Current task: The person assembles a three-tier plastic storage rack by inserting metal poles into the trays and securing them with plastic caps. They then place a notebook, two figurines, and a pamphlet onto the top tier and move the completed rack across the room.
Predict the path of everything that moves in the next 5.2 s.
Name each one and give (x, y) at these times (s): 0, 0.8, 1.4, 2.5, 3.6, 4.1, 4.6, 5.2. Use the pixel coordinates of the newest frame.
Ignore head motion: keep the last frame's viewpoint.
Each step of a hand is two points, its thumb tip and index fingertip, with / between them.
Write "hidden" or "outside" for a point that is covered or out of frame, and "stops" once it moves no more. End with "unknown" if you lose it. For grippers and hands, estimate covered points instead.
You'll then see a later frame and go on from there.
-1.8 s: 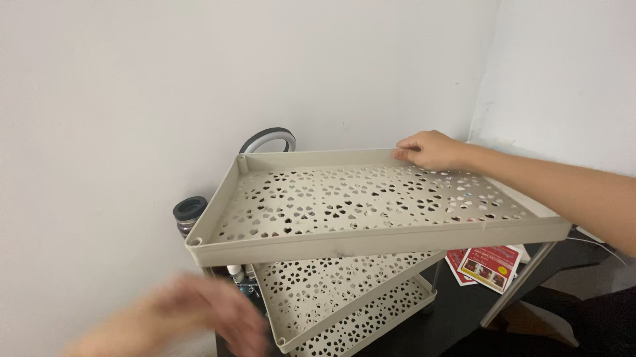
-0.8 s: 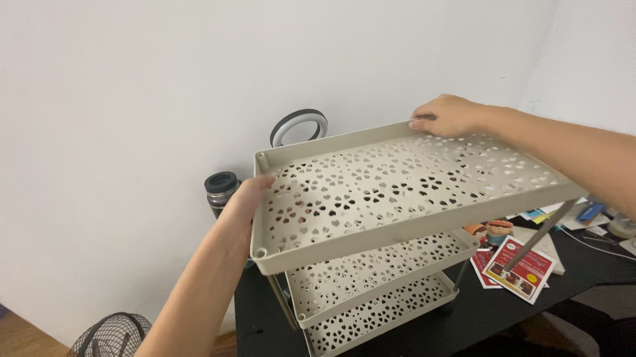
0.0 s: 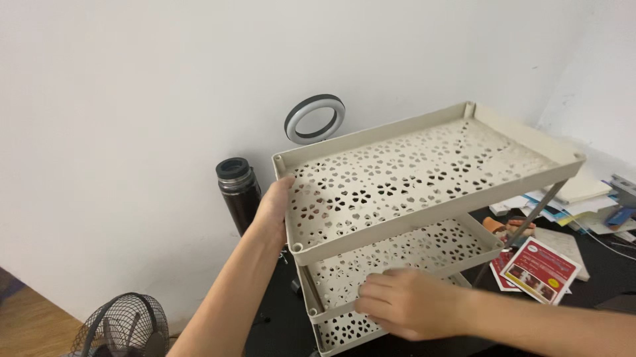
beige perforated plastic tray: (412, 178) (399, 181) (400, 194) (386, 188) (367, 204) (390, 198) (409, 188) (418, 155)
metal pole: (535, 213) (510, 215) (506, 235) (486, 225) hidden hidden hidden hidden
metal pole: (310, 290) (299, 289) (300, 293) (299, 287) (284, 299) hidden hidden hidden
left hand: (289, 178)/(306, 184) (279, 184)/(298, 189) (286, 189)/(303, 195) (281, 189)/(294, 194) (273, 200)/(278, 207) (271, 200)/(272, 210) (259, 208)/(258, 217) (324, 199)/(317, 199)
right hand: (379, 323)/(365, 311) (306, 311)/(309, 304) (308, 315)/(307, 312) (306, 308)/(307, 306) (474, 232)/(494, 212) (520, 166)/(486, 180) (495, 171)/(481, 180) (507, 165)/(486, 187)

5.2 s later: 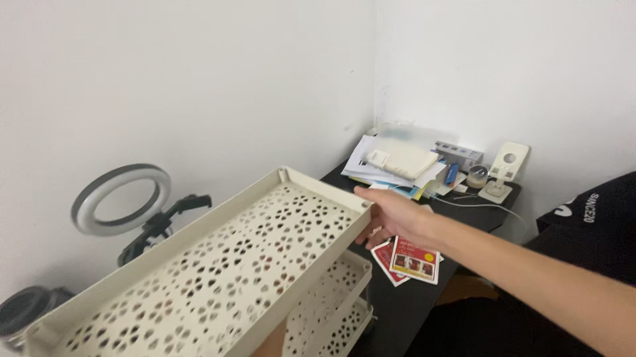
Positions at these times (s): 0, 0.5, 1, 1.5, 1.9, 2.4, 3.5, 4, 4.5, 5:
beige perforated plastic tray: (204, 278) (234, 263) (348, 197) (348, 197) (348, 197) (348, 197) hidden hidden hidden hidden
left hand: (181, 289)/(176, 288) (272, 282)/(264, 273) (403, 256)/(398, 230) (413, 221)/(400, 200) (422, 211)/(414, 192) (421, 193)/(414, 176) (366, 177)/(358, 174) (337, 180)/(330, 179) (282, 206)/(275, 206) (249, 235)/(243, 241)
right hand: (359, 189)/(350, 214) (367, 231)/(364, 225) (424, 243)/(413, 221) (465, 236)/(450, 207) (502, 232)/(487, 203) (506, 212)/(492, 184) (398, 186)/(382, 175) (368, 190)/(353, 181) (317, 206)/(302, 202) (292, 226)/(277, 227)

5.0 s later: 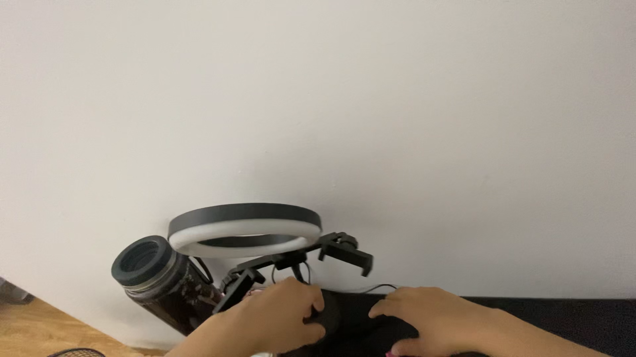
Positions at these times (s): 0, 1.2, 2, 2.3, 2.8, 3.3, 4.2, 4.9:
left hand: (315, 334)/(312, 315) outside/(635, 343) outside outside outside outside unknown
right hand: (397, 356)/(380, 318) outside unknown

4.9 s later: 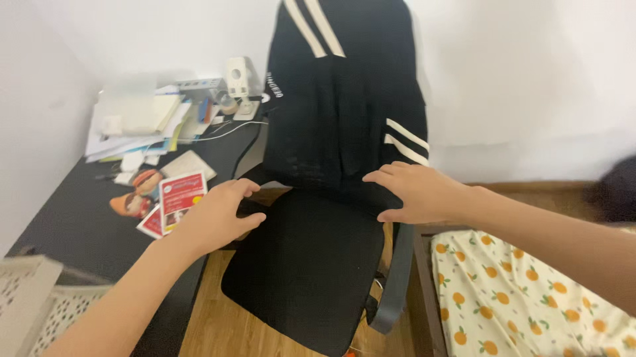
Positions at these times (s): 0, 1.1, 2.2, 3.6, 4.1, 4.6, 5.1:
metal pole: hidden hidden hidden (43, 214) (47, 230) (47, 238) (66, 230)
left hand: (262, 217)/(255, 190) (189, 246)/(179, 230) (205, 259)/(194, 239) (113, 274)/(105, 268) (114, 273)/(112, 270) (113, 266)/(111, 263) (108, 266)/(109, 264)
right hand: (382, 223)/(366, 179) (215, 258)/(206, 243) (212, 256)/(208, 248) (19, 201)/(34, 212) (26, 219)/(39, 227) (19, 229)/(27, 237) (35, 234)/(69, 254)

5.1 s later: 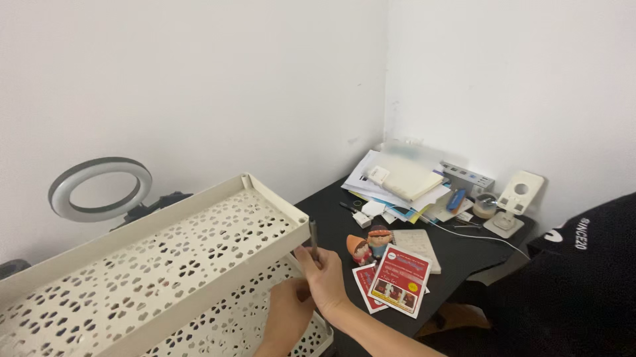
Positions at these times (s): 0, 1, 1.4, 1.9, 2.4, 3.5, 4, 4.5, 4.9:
beige perforated plastic tray: (149, 270) (149, 270) (149, 270) (123, 287) (119, 284) (108, 291) (105, 295) (103, 298) (95, 298)
metal pole: (315, 253) (293, 242) (302, 271) (308, 274) (305, 272) (303, 277) (302, 283) stops
left hand: (313, 293)/(313, 290) (304, 290)/(307, 269) (288, 238)/(270, 213) (286, 220)/(270, 228) (293, 221)/(275, 220) (291, 217)/(273, 223) (286, 218)/(270, 231) (286, 214)/(274, 228) (289, 211)/(274, 222)
right hand: (300, 244)/(305, 271) (299, 248)/(294, 247) (289, 245)/(287, 244) (291, 240)/(283, 238) (290, 242)/(287, 251) (289, 235)/(279, 245) (286, 238)/(281, 244) (282, 239)/(275, 243) (290, 234)/(283, 250)

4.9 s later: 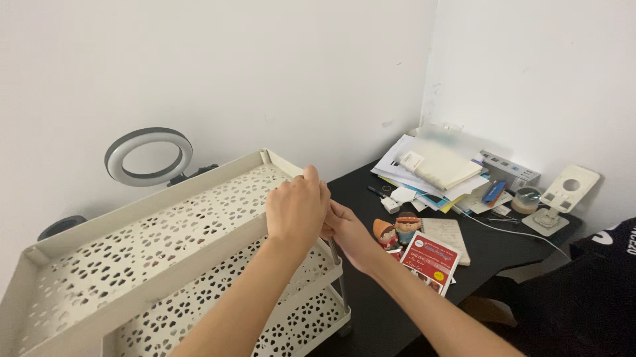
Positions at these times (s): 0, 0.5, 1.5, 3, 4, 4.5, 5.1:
beige perforated plastic tray: (159, 243) (159, 248) (193, 240) (201, 231) (181, 245) (165, 255) (170, 252)
two-tier beige plastic rack base: (219, 307) (219, 307) (219, 307) outside outside outside outside
metal pole: (333, 248) (322, 250) (346, 238) outside outside outside outside
metal pole: hidden hidden hidden (315, 277) (285, 296) (277, 301) (280, 300)
left hand: (323, 184)/(309, 193) (320, 200)/(310, 187) (357, 254)/(353, 263) outside (299, 346)/(292, 336) (291, 347)/(285, 339) (295, 345)/(286, 336)
right hand: (322, 205)/(315, 220) (327, 207)/(320, 196) (351, 231)/(350, 228) (305, 304)/(312, 301) (281, 321)/(291, 315) (279, 328)/(288, 322) (280, 330)/(287, 326)

